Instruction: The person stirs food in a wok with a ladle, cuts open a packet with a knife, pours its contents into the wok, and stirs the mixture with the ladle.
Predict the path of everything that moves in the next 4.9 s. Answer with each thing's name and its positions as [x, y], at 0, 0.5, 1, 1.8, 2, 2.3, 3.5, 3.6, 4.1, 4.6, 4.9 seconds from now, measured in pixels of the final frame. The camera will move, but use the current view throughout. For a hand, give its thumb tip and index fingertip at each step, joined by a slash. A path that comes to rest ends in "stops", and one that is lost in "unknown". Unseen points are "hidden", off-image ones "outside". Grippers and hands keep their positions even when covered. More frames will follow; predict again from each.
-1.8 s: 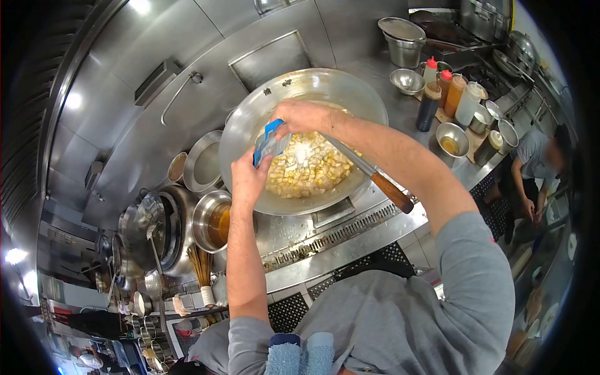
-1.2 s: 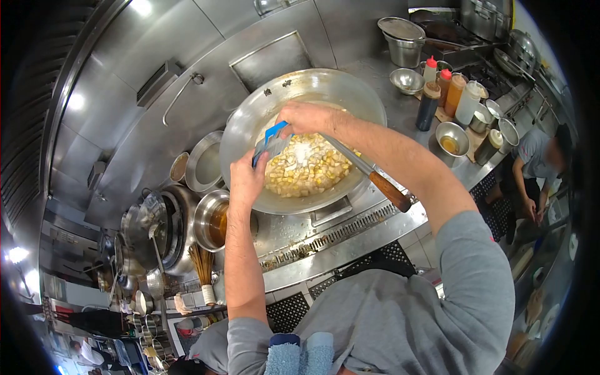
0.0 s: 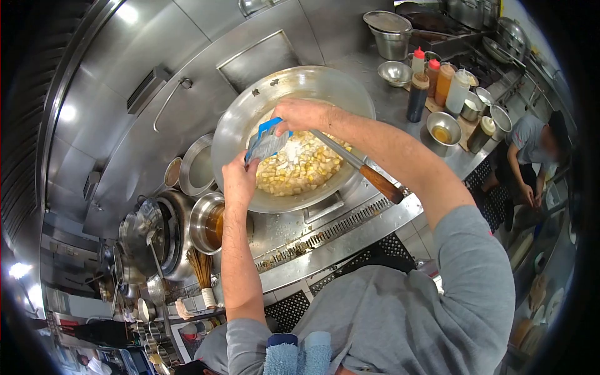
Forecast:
left hand: [257, 160]/[251, 153] [253, 159]/[247, 151] [255, 158]/[254, 155] [257, 155]/[256, 154] [255, 157]/[254, 156] [252, 161]/[252, 157] [252, 171]/[245, 163] stops
right hand: [281, 135]/[275, 127] [281, 132]/[279, 121] [272, 139]/[267, 125] [268, 139]/[265, 126] [267, 140]/[264, 126] [264, 135]/[262, 121] [274, 118]/[270, 113] [272, 122]/[268, 115] [269, 114]/[268, 108] [267, 125]/[260, 112] [269, 125]/[262, 113]

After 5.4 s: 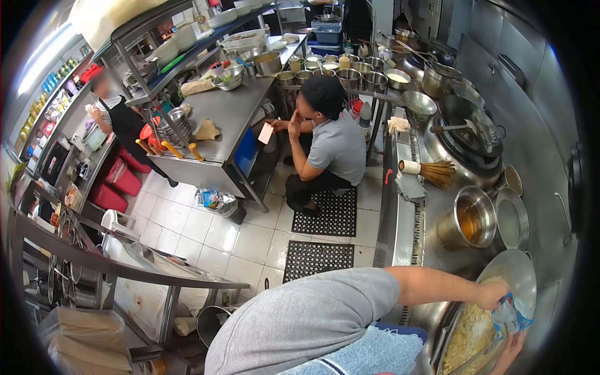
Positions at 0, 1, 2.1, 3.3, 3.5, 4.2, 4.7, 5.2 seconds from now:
blue and clear plastic packet: [509, 317] [510, 321] [506, 321] [510, 318] [513, 317] [516, 333] [510, 335] [523, 290]
left hand: [496, 307]/[503, 303] [494, 317]/[500, 313] [497, 319]/[504, 312] [499, 319]/[510, 304] [499, 319]/[511, 309] [507, 318]/[510, 308] [510, 314]/[513, 303] [520, 285]/[518, 278]
right hand: [511, 334]/[521, 328] [509, 331]/[516, 330] [509, 327]/[518, 322] [515, 333]/[520, 328] [509, 329]/[513, 325] [505, 345]/[525, 330] outside [288, 351]/[288, 359]

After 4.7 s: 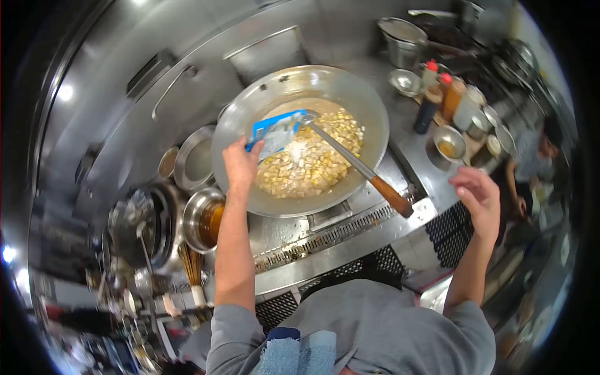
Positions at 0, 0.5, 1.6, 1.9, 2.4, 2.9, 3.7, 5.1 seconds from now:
blue and clear plastic packet: [277, 132] [237, 132] outside outside outside outside outside hidden
left hand: [261, 141]/[251, 145] [235, 138]/[232, 141] outside outside [390, 360]/[393, 357] outside/[383, 371] [373, 336]/[375, 331] [349, 328]/[352, 324]
right hand: [454, 194]/[456, 170] [402, 352]/[412, 342] outside outside outside outside outside [373, 374]/[370, 374]

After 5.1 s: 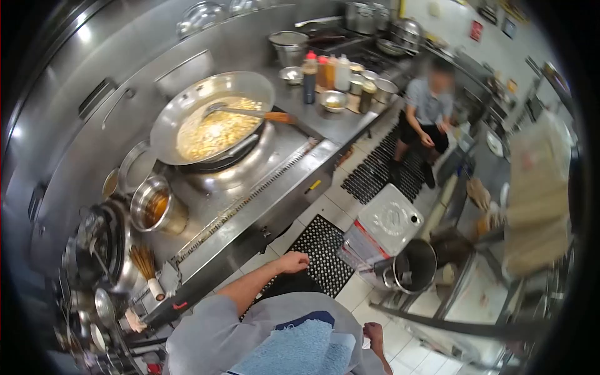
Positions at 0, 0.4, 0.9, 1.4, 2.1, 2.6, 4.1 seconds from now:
metal ladle with wooden handle: [251, 113] [251, 113] [247, 112] [234, 94] [240, 113] [265, 109] [256, 110]
left hand: [305, 266]/[306, 262] [287, 193]/[289, 187] [256, 146]/[247, 140] [255, 132]/[246, 138] stops
right hand: [364, 322]/[362, 324] [337, 194]/[336, 187] [272, 116]/[255, 102] [238, 95]/[237, 96] [265, 109]/[248, 100] [287, 107]/[272, 98] [271, 110]/[259, 101]

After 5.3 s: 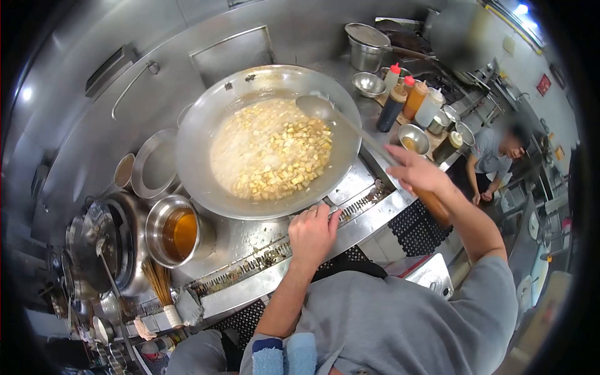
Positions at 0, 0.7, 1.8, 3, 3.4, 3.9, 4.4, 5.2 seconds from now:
metal ladle with wooden handle: [373, 147] [342, 144] [340, 122] [341, 174] [351, 195] [342, 182] [358, 192] [369, 186]
large steel wok: [268, 142] [275, 140] [256, 150] [256, 150] [253, 151] [257, 148] [260, 147] [248, 156]
left hand: [339, 212]/[325, 217] [339, 211]/[326, 215] [338, 215]/[324, 218] [331, 217]/[324, 217] [329, 220]/[324, 209] [329, 223]/[326, 209] [328, 222]/[325, 207] [324, 223]/[323, 211]
right hand: [388, 173]/[378, 154] [346, 160]/[336, 147] [350, 139]/[339, 121] [412, 203]/[379, 172] [427, 235]/[394, 201] [398, 212]/[371, 183] [416, 223]/[386, 196] [419, 222]/[398, 184]

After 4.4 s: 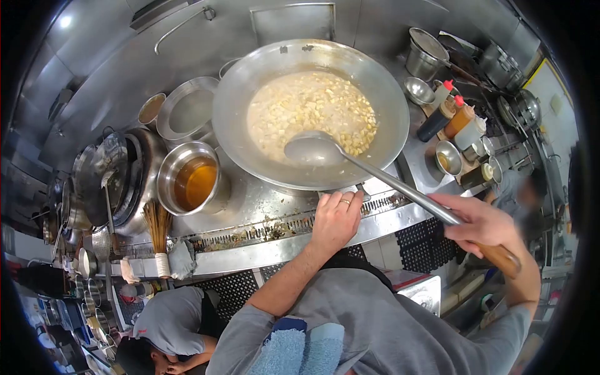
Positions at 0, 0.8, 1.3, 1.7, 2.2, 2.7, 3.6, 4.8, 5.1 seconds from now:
metal ladle with wooden handle: [401, 187] [411, 186] [406, 146] [411, 153] [412, 119] [384, 112] [360, 96] [364, 82] [400, 92]
large steel wok: [310, 114] [296, 119] [310, 117] [329, 113] [339, 113] [329, 111] [312, 111] [303, 113] [301, 114]
left hand: [357, 210]/[359, 193] [353, 209]/[356, 197] [378, 200]/[357, 200] [377, 192]/[361, 199] [368, 197]/[352, 203] [366, 198]/[350, 205] stops
right hand: [448, 235]/[426, 200] [449, 235]/[438, 192] [419, 175]/[411, 143] [433, 177]/[415, 149] [422, 145]/[410, 119] [388, 128]/[377, 114] [376, 116]/[366, 91] [405, 101]/[380, 83] [438, 111]/[412, 92]

